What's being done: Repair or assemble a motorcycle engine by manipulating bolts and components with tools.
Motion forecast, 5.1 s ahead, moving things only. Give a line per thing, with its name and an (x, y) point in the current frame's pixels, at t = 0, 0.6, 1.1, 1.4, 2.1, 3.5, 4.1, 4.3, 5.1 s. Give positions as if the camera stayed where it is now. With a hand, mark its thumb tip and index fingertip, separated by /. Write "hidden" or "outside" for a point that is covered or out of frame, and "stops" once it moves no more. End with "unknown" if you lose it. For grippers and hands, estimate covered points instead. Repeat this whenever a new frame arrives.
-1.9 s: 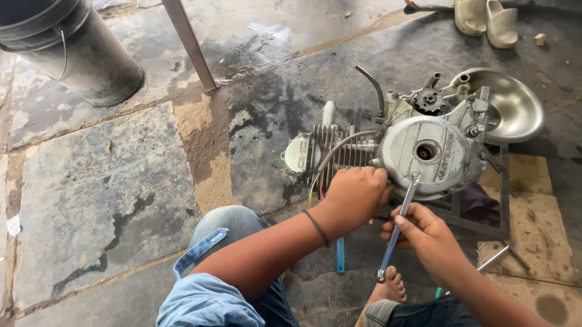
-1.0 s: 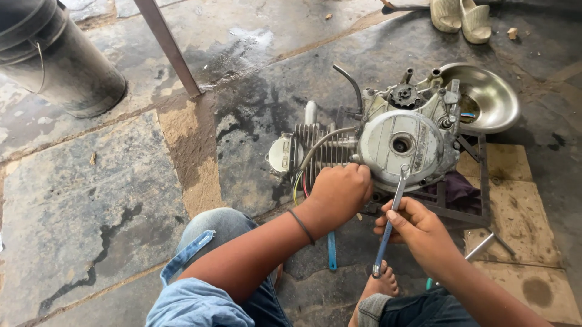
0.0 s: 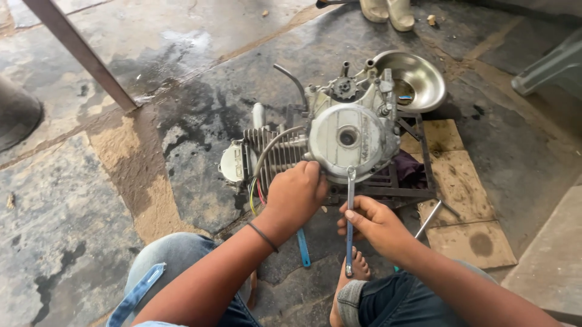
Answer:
metal ring spanner: (350, 223) (346, 221) (347, 220) (347, 220) (351, 219) (363, 212) (369, 215) (370, 220) (355, 221)
right hand: (350, 213)/(344, 213) (344, 211)/(338, 211) (345, 209)/(339, 211) (345, 208)/(339, 209) (350, 209)/(343, 208) (363, 200)/(354, 202) (368, 206)/(359, 206) (370, 209)/(361, 209) (355, 206)/(347, 207)

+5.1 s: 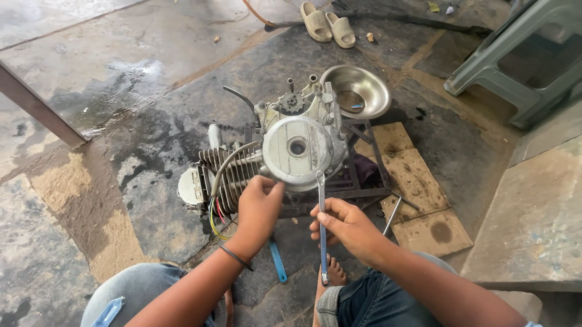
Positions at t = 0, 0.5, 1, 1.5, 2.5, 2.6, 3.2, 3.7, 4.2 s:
metal ring spanner: (323, 229) (323, 228) (324, 229) (323, 229) (338, 239) (339, 249) (295, 248) (300, 250) (307, 250)
right hand: (321, 214)/(314, 216) (320, 214)/(313, 216) (323, 213)/(316, 215) (321, 216)/(315, 218) (339, 254)/(322, 250) (341, 262)/(320, 257) (298, 243)/(292, 246) (302, 239)/(294, 244) (307, 230)/(297, 231)

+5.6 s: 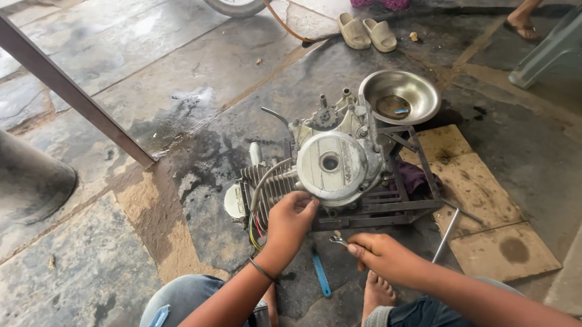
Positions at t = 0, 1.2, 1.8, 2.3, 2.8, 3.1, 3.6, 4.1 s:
metal ring spanner: (356, 251) (360, 253) (360, 250) (361, 249) (364, 252) (367, 258) (357, 263) (355, 259)
left hand: (314, 200)/(310, 198) (301, 211)/(300, 196) (302, 211)/(302, 192) (304, 213)/(305, 191) (302, 208)/(301, 196) (309, 200)/(302, 199) (315, 197)/(305, 199) (305, 202)/(303, 200)

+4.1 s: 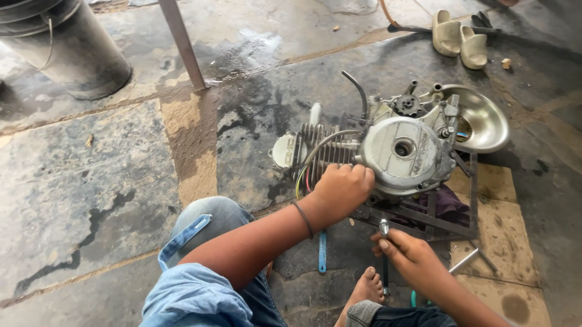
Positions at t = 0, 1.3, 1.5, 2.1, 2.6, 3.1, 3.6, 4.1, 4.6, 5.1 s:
metal ring spanner: (385, 257) (391, 252) (392, 251) (392, 252) (390, 253) (387, 253) (382, 249) (382, 245) (389, 247) (392, 243)
left hand: (362, 185)/(360, 182) (370, 182)/(362, 178) (368, 180)/(358, 176) (370, 182)/(360, 177) (366, 182)/(359, 178) (370, 171)/(367, 171) (375, 170)/(375, 176) (361, 174)/(359, 172) (369, 178)/(360, 171) (368, 174)/(358, 168)
right hand: (384, 243)/(376, 238) (391, 238)/(384, 234) (392, 239)/(385, 234) (393, 238)/(385, 234) (391, 238)/(383, 234) (389, 238)/(381, 235) (384, 235)/(376, 229) (384, 231)/(376, 226) (393, 232)/(384, 227) (395, 228)/(386, 223)

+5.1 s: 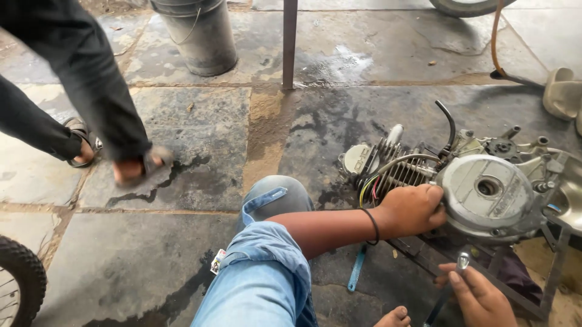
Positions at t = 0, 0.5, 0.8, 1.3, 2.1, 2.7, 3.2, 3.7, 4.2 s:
metal ring spanner: (446, 291) (462, 286) (462, 274) (454, 288) (451, 299) (454, 302) (454, 299) (456, 298) (478, 305)
left hand: (442, 209)/(432, 200) (442, 213)/(437, 204) (445, 216)/(436, 203) (441, 214)/(430, 208) (443, 214)/(441, 201) (444, 217)/(434, 203) (442, 211)/(433, 201) (449, 219)/(439, 205) (462, 213)/(447, 203)
right hand: (453, 276)/(444, 268) (457, 275)/(451, 270) (456, 273)/(450, 267) (452, 276)/(447, 274) (455, 279)/(449, 274) (459, 283)/(452, 277) (460, 284)/(453, 276) (458, 281)/(454, 275) (474, 257)/(457, 254)

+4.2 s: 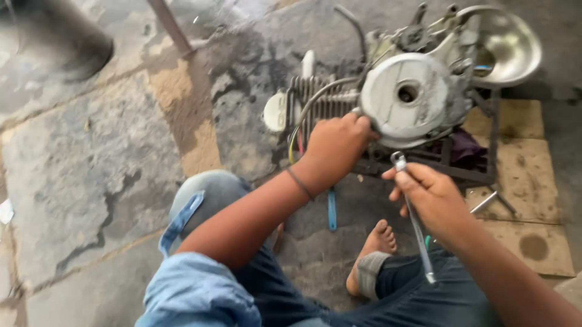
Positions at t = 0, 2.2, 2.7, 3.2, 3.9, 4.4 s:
metal ring spanner: (415, 218) (429, 223) (437, 211) (416, 194) (400, 190) (411, 209)
right hand: (400, 176)/(386, 179) (420, 197)/(407, 200) (427, 198)/(415, 201) (411, 196)/(409, 194) (392, 193)/(392, 192) (389, 203)/(391, 195)

